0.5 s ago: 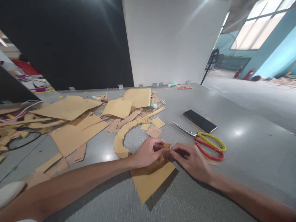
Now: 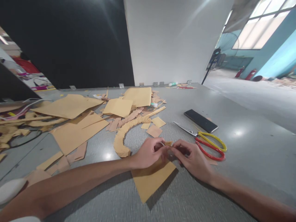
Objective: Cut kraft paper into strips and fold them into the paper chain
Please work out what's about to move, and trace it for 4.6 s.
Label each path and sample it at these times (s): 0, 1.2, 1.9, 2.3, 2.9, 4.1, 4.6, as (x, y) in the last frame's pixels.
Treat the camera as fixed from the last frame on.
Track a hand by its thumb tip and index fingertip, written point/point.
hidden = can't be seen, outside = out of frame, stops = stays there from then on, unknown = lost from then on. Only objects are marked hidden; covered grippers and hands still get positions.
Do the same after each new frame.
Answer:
folded kraft paper chain: (123, 131) (126, 170) (131, 174) (133, 179) (146, 180) stops
small folded kraft paper piece: (168, 144) (179, 143) (176, 144) (173, 149) (172, 146) (178, 143) (173, 143)
square kraft paper sheet: (152, 176) (152, 176) (153, 188) (154, 193) (165, 200) (169, 201) (169, 201)
long thin kraft paper strip: (153, 113) (164, 138) (170, 135) (172, 136) (173, 137) (166, 160) (166, 160)
left hand: (171, 146)/(166, 153) (165, 139)/(167, 132) (169, 149)/(169, 144) (171, 155)/(170, 149) (174, 154)/(171, 142) (171, 146)/(168, 147) (171, 147)/(169, 147)
right hand: (171, 149)/(172, 154) (182, 138)/(182, 141) (177, 145)/(175, 144) (175, 145)/(176, 145) (175, 145)/(174, 145) (183, 139)/(178, 140) (177, 145)/(175, 144)

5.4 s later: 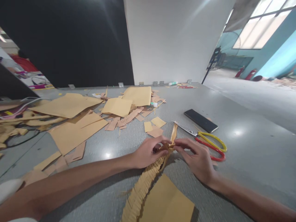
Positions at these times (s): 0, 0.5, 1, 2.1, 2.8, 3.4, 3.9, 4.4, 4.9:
folded kraft paper chain: (146, 181) (146, 180) (146, 181) (145, 183) (144, 184) (144, 185) (144, 185) (143, 188) (143, 189)
small folded kraft paper piece: (172, 146) (171, 146) (170, 147) (170, 145) (170, 146) (171, 152) (170, 151) (172, 155) (171, 159)
left hand: (171, 152)/(172, 146) (171, 150)/(168, 148) (171, 150)/(168, 149) (166, 149)/(167, 151) (164, 150)/(167, 151) (168, 155)/(171, 157) (167, 153)/(170, 154) (170, 161)/(170, 149) (171, 165)/(172, 153)
right hand: (176, 147)/(174, 145) (177, 151)/(172, 149) (176, 154)/(169, 148) (177, 154)/(171, 144) (179, 156)/(171, 146) (176, 153)/(172, 153) (178, 156)/(168, 151) (178, 156)/(173, 157) (171, 159)/(171, 156)

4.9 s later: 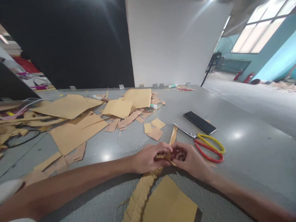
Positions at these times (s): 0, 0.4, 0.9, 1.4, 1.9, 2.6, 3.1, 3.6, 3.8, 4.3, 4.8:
folded kraft paper chain: (143, 189) (143, 183) (143, 182) (141, 183) (147, 174) (145, 161) (156, 135) (156, 129) (157, 127) (157, 126) (155, 130)
small folded kraft paper piece: (170, 160) (169, 152) (169, 151) (170, 153) hidden hidden hidden hidden hidden hidden hidden
square kraft paper sheet: (170, 204) (170, 204) (170, 204) (170, 204) (176, 201) (181, 197) stops
long thin kraft paper strip: (173, 140) (173, 140) (173, 140) (173, 140) (173, 140) (156, 159) (157, 143) (140, 137) stops
left hand: (171, 166)/(171, 154) (172, 154)/(167, 142) (170, 153)/(168, 142) (172, 155)/(170, 144) (170, 149)/(169, 139) (167, 152)/(168, 147) (150, 153)/(155, 147) (141, 130)/(144, 128) (142, 132)/(145, 131) (144, 130)/(143, 126) (142, 137)/(142, 133)
right hand: (171, 160)/(170, 157) (171, 148)/(172, 160) (171, 148)/(172, 157) (167, 155)/(168, 157) (178, 140)/(179, 143) (176, 141)/(176, 151) (184, 135)/(180, 142) (185, 134)/(181, 142) (186, 133)/(181, 137) (177, 142)/(178, 137) (177, 139)/(175, 140)

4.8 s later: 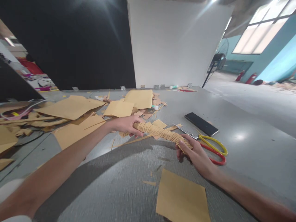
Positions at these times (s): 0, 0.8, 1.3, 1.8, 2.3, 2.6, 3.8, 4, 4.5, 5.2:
folded kraft paper chain: (156, 131) (157, 131) (160, 133) (161, 133) (161, 135) (161, 136) (162, 142) (163, 141) (164, 141) (170, 131)
left hand: (144, 138)/(143, 134) (145, 123)/(143, 132) (149, 125)/(144, 133) (150, 128)/(149, 133) (153, 129)/(151, 136) (153, 131)/(150, 138) (158, 137)/(157, 144) (159, 135)/(159, 141) (161, 135)/(157, 142) (161, 130)/(159, 136)
right hand: (179, 140)/(177, 142) (181, 139)/(179, 144) (180, 138)/(180, 143) (181, 139)/(180, 144) (180, 140)/(179, 144) (180, 140)/(179, 144) (181, 138)/(179, 142) (181, 139)/(180, 146) (181, 139)/(178, 144) (186, 137)/(178, 144)

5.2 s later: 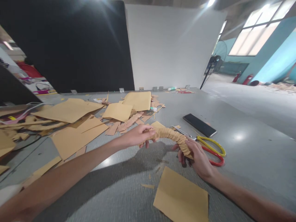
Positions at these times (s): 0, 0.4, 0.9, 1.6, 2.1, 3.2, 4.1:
folded kraft paper chain: (168, 133) (169, 128) (166, 125) (167, 125) (167, 127) (169, 129) (171, 127)
left hand: (159, 132)/(157, 138) (157, 148)/(164, 138) (157, 146)/(161, 127) (167, 151)/(164, 142) (169, 151)/(165, 145) (170, 159)/(167, 143) (167, 153)/(163, 134)
right hand: (184, 139)/(177, 146) (182, 140)/(179, 141) (179, 141)/(176, 137) (177, 143)/(175, 137) (175, 146)/(175, 140) (169, 158)/(169, 145) (171, 154)/(169, 144)

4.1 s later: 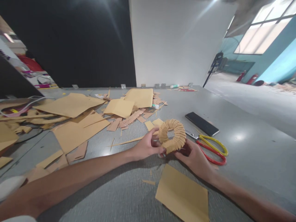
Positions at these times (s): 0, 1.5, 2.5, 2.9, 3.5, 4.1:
folded kraft paper chain: (173, 125) (167, 146) (170, 167) (169, 177) (169, 185) (169, 186)
square kraft paper sheet: (183, 194) (183, 194) (188, 204) (194, 209) (198, 214) (198, 214)
long thin kraft paper strip: (136, 139) (148, 132) (149, 128) stops
left hand: (169, 151)/(165, 131) (161, 132)/(161, 129) (164, 140)/(161, 154) (166, 140)/(165, 132) (168, 145)/(162, 149) (166, 141)/(167, 136)
right hand: (173, 151)/(171, 142) (179, 143)/(178, 140) (182, 140)/(183, 132) (180, 145)/(173, 136) (179, 152)/(168, 145) (180, 147)/(171, 143)

